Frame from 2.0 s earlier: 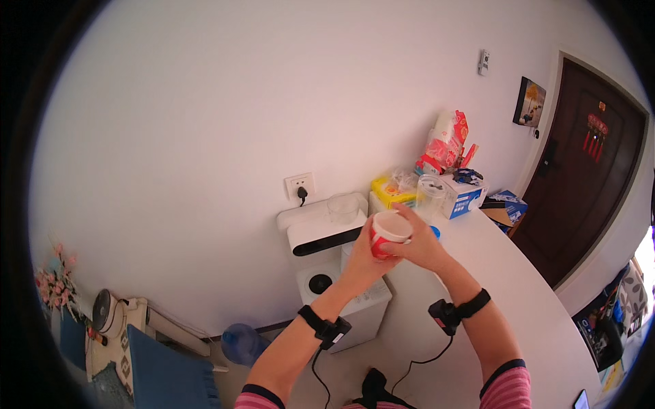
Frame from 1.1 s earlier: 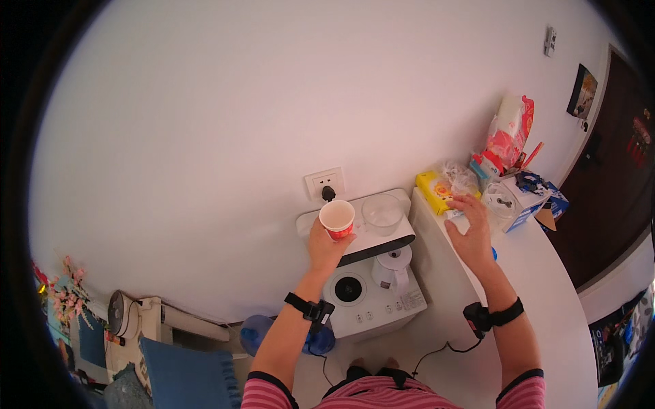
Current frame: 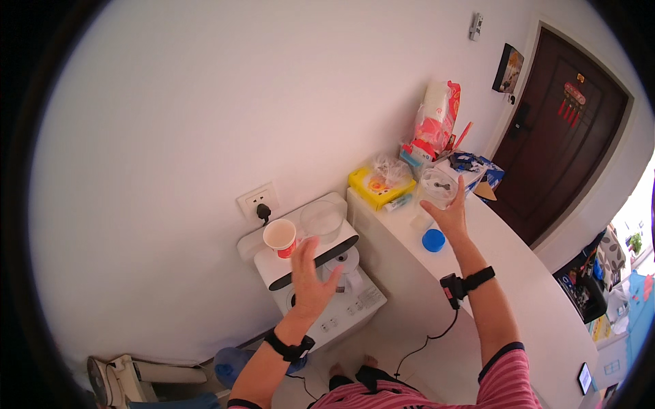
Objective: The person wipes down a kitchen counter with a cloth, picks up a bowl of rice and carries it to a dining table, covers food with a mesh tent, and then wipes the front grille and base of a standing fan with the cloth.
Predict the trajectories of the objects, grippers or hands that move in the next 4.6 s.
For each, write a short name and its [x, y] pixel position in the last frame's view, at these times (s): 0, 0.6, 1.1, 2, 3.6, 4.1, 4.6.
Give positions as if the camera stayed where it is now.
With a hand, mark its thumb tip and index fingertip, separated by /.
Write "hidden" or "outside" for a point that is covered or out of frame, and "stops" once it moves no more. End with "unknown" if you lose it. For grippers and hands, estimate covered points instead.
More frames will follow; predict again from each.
clear plastic jug: [435, 193] [488, 189] [487, 204] [477, 198] stops
round blue lid: [433, 240] [433, 240] [433, 240] [433, 240] [429, 215] [386, 188] [384, 182]
left hand: [338, 267]/[312, 238] [413, 231]/[417, 216] [422, 225]/[425, 222] [410, 181]/[413, 180] [403, 229]/[399, 219] [379, 242]/[376, 233] [353, 256]/[354, 242]
right hand: [422, 204]/[458, 175] [477, 199]/[506, 173] [474, 214]/[508, 190] [467, 205]/[506, 190] [423, 225]/[434, 204] [382, 197]/[387, 182] [388, 188]/[393, 172]

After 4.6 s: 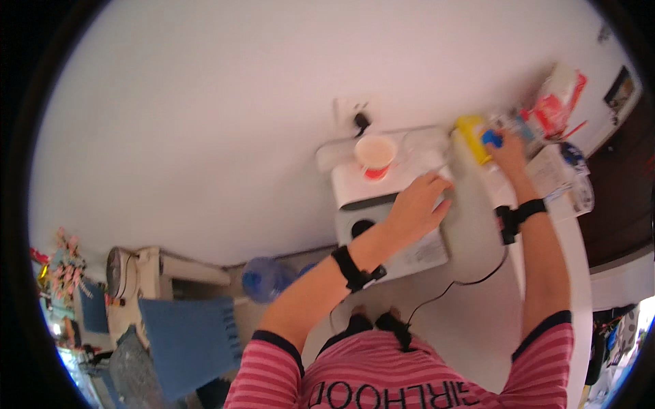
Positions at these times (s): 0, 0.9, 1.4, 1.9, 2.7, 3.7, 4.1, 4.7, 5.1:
round blue lid: [492, 139] [485, 143] [495, 158] [495, 158] [495, 158] hidden hidden hidden hidden
left hand: [444, 204]/[450, 189] [351, 219]/[358, 202] [360, 248]/[358, 222] [284, 288]/[258, 260] outside unknown
right hand: [488, 147]/[496, 134] [483, 142]/[491, 130] [488, 133]/[497, 123] [491, 119]/[506, 100] [180, 306]/[152, 283] unknown

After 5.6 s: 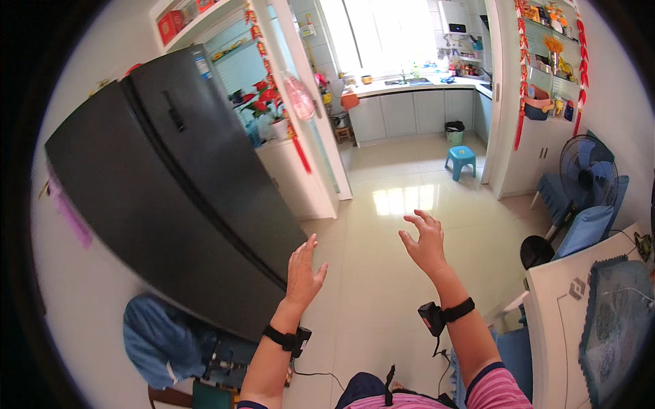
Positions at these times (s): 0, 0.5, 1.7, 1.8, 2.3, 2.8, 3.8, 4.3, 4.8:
orange cloth: [350, 100] [350, 100] [350, 100] [350, 100] [350, 100] [350, 100] [364, 97] [373, 94] [373, 95]
left hand: [326, 266]/[314, 236] [369, 163]/[362, 139] [383, 99]/[379, 89] [382, 98]/[379, 89] [361, 97]/[357, 90] [347, 102]/[343, 96] [362, 99]/[360, 96] [362, 95]/[361, 93] [362, 91]/[362, 89]
right hand: [403, 234]/[407, 219] [428, 158]/[432, 150] [409, 97]/[410, 94] [408, 96]/[409, 93] [382, 91]/[381, 88] [356, 97]/[352, 93] [369, 98]/[366, 96] stops

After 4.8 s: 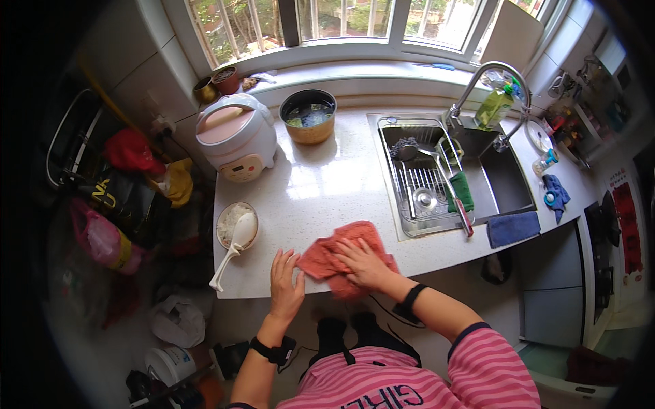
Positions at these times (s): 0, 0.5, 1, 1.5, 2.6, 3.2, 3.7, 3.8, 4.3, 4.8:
orange cloth: [346, 259] [443, 251] [360, 228] [361, 178] [319, 180] [270, 208] [244, 225] [246, 245] [352, 225] [309, 195]
bowl of rice: [237, 226] [237, 226] [237, 226] [237, 226] [239, 227] [210, 262] [188, 255] [188, 249] [251, 211] [239, 232]
white rice paddle: [234, 246] [234, 246] [234, 246] [234, 246] [233, 251] [191, 281] [168, 272] [167, 265] [225, 223] [213, 245]
left hand: [301, 273]/[298, 255] [340, 259]/[338, 238] [280, 266]/[264, 255] [272, 250]/[256, 248] [259, 242]/[250, 241] [226, 284]/[222, 274] [201, 278]/[201, 267] [201, 269]/[201, 257] [256, 233]/[256, 220] [244, 255]/[241, 238]
right hand: [348, 275]/[336, 253] [438, 270]/[438, 250] [356, 230]/[351, 208] [354, 179]/[357, 157] [308, 187]/[307, 165] [259, 218]/[255, 196] [237, 250]/[225, 232] [245, 269]/[229, 255] [357, 234]/[345, 215] [304, 211]/[300, 189]

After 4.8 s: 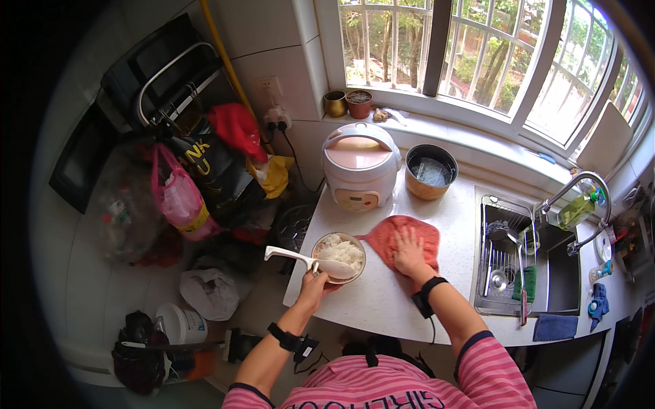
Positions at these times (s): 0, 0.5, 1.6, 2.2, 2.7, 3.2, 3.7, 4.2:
orange cloth: [403, 242] [382, 264] [445, 251] stops
bowl of rice: [339, 258] [333, 254] [385, 258] [399, 254] [397, 270] [398, 260] stops
white rice paddle: [311, 262] [304, 259] [363, 257] [363, 252] [352, 250] [403, 273] [409, 260] [389, 271]
left hand: [328, 276]/[329, 260] [322, 273]/[324, 259] [370, 275]/[372, 263] [386, 276]/[386, 271] [384, 280]/[371, 260] [385, 283]/[373, 260] [386, 285]/[371, 262] [385, 268]/[381, 250]
right hand: [392, 255]/[395, 233] [383, 274]/[372, 264] [440, 253]/[438, 239] [367, 263]/[368, 245] [370, 253]/[366, 245] [419, 270]/[425, 262] [425, 259]/[429, 255] [421, 300]/[411, 297]

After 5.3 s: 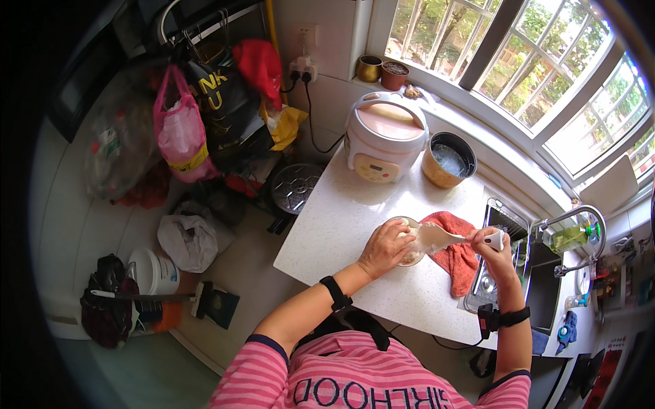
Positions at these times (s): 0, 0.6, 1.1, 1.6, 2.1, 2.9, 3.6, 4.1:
white rice paddle: [455, 239] [447, 250] [459, 231] [455, 227] [453, 226] [477, 166] [456, 171] [456, 171]
left hand: [408, 250]/[414, 238] [404, 263]/[408, 255] [401, 259]/[404, 254] [400, 248]/[406, 239] [396, 245]/[404, 236] [384, 236]/[388, 223] [369, 255]/[358, 243] [379, 256]/[381, 237]
right hand: [474, 243]/[475, 242] [460, 253]/[461, 251] [473, 233]/[472, 230] [470, 227]/[469, 226] [469, 224]/[469, 222] [478, 167]/[479, 162] [462, 228]/[472, 207] [435, 260]/[432, 243]

